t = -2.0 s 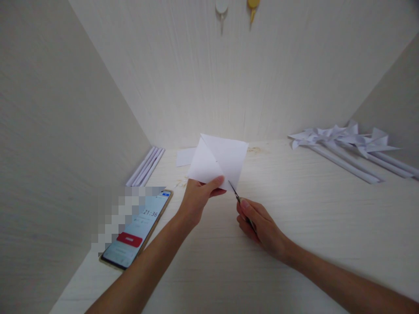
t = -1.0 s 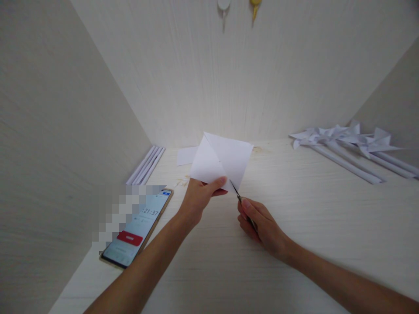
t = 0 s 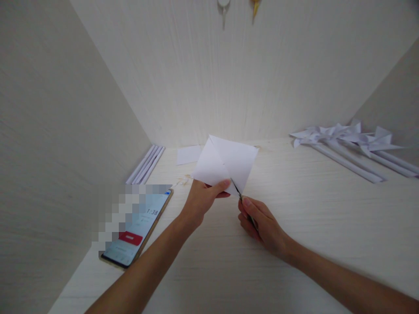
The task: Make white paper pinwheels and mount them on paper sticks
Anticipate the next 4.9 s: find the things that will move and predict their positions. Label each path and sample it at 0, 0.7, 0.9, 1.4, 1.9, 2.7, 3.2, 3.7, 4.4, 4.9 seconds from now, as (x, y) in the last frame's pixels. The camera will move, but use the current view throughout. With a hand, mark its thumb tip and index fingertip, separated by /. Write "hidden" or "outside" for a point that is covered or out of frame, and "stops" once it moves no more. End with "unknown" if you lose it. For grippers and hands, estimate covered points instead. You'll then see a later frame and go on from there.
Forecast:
creased white paper square: (225, 165) (227, 168) (227, 166) (228, 167) (228, 169) (231, 171) (231, 171) (231, 172) (208, 166) (223, 180)
small metal thread snips: (242, 200) (243, 201) (243, 201) (244, 200) (243, 200) (245, 199) (245, 200) (245, 199) (260, 185) (253, 191)
left hand: (234, 181)/(228, 169) (232, 178)/(229, 176) (229, 176)/(224, 172) (231, 178)/(228, 174) (232, 180)/(229, 175) (233, 181)/(232, 176) (233, 181)/(232, 176) (235, 182)/(232, 177) (215, 176)/(208, 172) (230, 189)/(228, 183)
right hand: (242, 197)/(246, 219) (242, 195)/(246, 217) (242, 196)/(247, 219) (242, 195)/(246, 218) (243, 195)/(245, 218) (243, 194)/(245, 216) (243, 194)/(245, 218) (244, 194)/(247, 218) (241, 193)/(242, 189) (236, 195)/(242, 204)

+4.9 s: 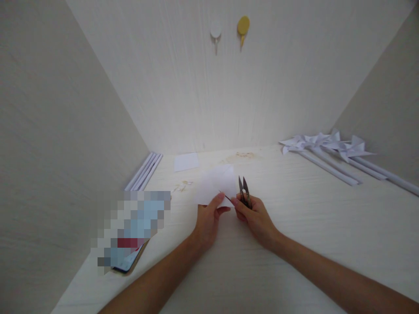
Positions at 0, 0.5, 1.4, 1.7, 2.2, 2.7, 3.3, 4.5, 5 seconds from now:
creased white paper square: (217, 185) (208, 184) (213, 185) (213, 186) (191, 177) (195, 178) (197, 180) (201, 177) (221, 184)
small metal thread snips: (245, 194) (243, 194) (245, 195) (245, 195) (235, 200) (231, 206) (229, 203) (243, 197) (249, 195)
left hand: (224, 193)/(222, 188) (223, 192)/(221, 193) (227, 195)/(224, 195) (227, 195)/(225, 195) (210, 184)/(211, 186) (211, 184)/(213, 186) (213, 185)/(216, 189) (216, 185)/(213, 185) (214, 184)/(212, 187)
right hand: (230, 198)/(235, 207) (230, 200)/(231, 205) (229, 200)/(236, 208) (229, 200)/(237, 208) (235, 195)/(228, 206) (227, 199)/(228, 214) (226, 200)/(229, 215) (224, 203)/(231, 204) (230, 199)/(239, 204)

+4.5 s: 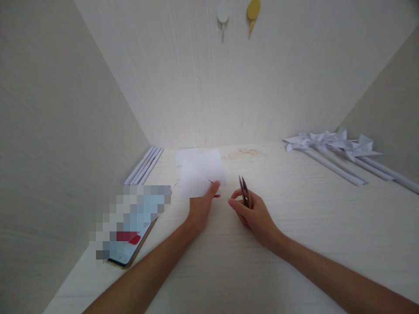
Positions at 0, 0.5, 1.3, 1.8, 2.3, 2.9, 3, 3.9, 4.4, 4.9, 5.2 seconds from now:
creased white paper square: (202, 173) (223, 180) (219, 174) (216, 175) (217, 175) (219, 176) (219, 176) (219, 179) (202, 171) (195, 176) (199, 174)
small metal thread snips: (246, 194) (252, 192) (245, 196) (240, 199) (247, 193) (247, 193) (247, 193) (249, 193) (241, 201) (229, 204) (228, 201)
left hand: (218, 181)/(215, 181) (216, 180)/(213, 182) (232, 189)/(226, 178) (225, 185)/(219, 178) (228, 186)/(223, 177) (229, 189)/(224, 179) (229, 189)/(225, 179) (230, 191)/(229, 190) (218, 182)/(217, 183) (212, 179)/(214, 182) (215, 180)/(217, 184)
right hand: (226, 199)/(232, 201) (232, 196)/(241, 201) (228, 201)/(239, 210) (229, 202)/(236, 212) (230, 201)/(232, 205) (226, 200)/(234, 205) (226, 200)/(235, 206) (227, 200)/(238, 206) (238, 194)/(228, 204) (225, 200)/(226, 212) (226, 199)/(227, 212)

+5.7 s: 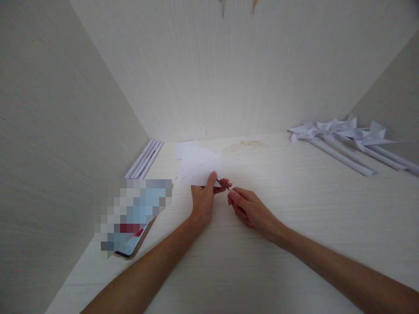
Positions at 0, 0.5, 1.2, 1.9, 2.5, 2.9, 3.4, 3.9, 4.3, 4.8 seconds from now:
creased white paper square: (200, 166) (200, 166) (223, 166) (222, 170) (214, 169) (216, 168) (218, 170) (220, 173) (196, 169) (199, 169)
small metal thread snips: (230, 192) (230, 191) (249, 186) (263, 179) (249, 182) (250, 182) (251, 181) (251, 180) (239, 193) (234, 195)
left hand: (217, 171)/(219, 176) (215, 171)/(217, 175) (219, 173)/(218, 173) (231, 182)/(225, 174) (227, 178)/(221, 176) (230, 180)/(224, 182) (231, 181)/(226, 180) (233, 183)/(230, 186) (213, 171)/(215, 175) (216, 172)/(219, 176)
right hand: (228, 191)/(231, 204) (227, 192)/(231, 205) (230, 192)/(240, 195) (250, 175)/(250, 179) (228, 196)/(234, 195) (229, 193)/(240, 195) (231, 191)/(241, 192) (234, 188)/(246, 195) (236, 182)/(231, 198) (226, 190)/(231, 204)

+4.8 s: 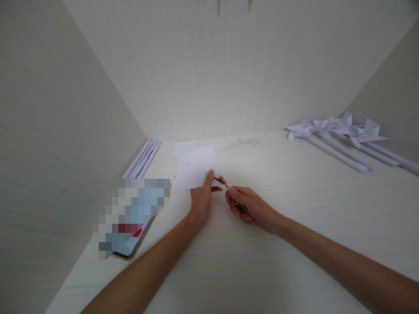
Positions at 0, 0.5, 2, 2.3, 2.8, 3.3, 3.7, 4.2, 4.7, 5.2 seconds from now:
creased white paper square: (197, 167) (198, 168) (225, 163) (218, 163) (214, 165) (210, 163) (215, 165) (215, 165) (207, 168) (197, 165)
small metal thread snips: (232, 194) (232, 190) (267, 172) (255, 175) (238, 184) (243, 181) (243, 181) (244, 182) (241, 185) (234, 194)
left hand: (214, 170)/(217, 174) (216, 170)/(216, 173) (227, 178)/(224, 179) (228, 177)/(224, 176) (228, 178)/(223, 177) (225, 176)/(218, 170) (229, 178)/(223, 175) (230, 179)/(225, 175) (221, 174)/(220, 174) (211, 169)/(211, 169)
right hand: (225, 188)/(229, 202) (226, 188)/(231, 202) (248, 173)/(254, 178) (237, 180)/(239, 185) (229, 192)/(235, 200) (229, 190)/(230, 193) (226, 191)/(233, 195) (228, 188)/(236, 195) (238, 177)/(230, 188) (227, 189)/(220, 195)

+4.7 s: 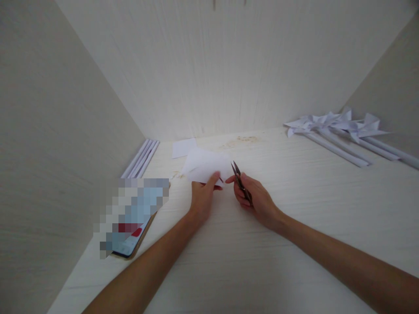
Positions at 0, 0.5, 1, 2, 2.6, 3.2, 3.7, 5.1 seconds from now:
creased white paper square: (206, 166) (196, 163) (199, 164) (196, 164) (199, 167) (200, 168) (209, 164) (215, 169)
small metal thread snips: (241, 182) (233, 192) (232, 190) (232, 185) (237, 142) (233, 144) (239, 144) (239, 144)
left hand: (220, 172)/(219, 172) (210, 167)/(210, 167) (214, 168)/(214, 169) (212, 168)/(211, 168) (211, 169)/(212, 171) (213, 169)/(214, 171) (222, 175)/(219, 172) (227, 181)/(223, 180)
right hand: (237, 174)/(230, 185) (227, 187)/(220, 193) (227, 187)/(221, 194) (231, 190)/(229, 195) (238, 143)/(236, 146) (236, 145)/(232, 146) (234, 160)/(233, 165) (226, 194)/(228, 197)

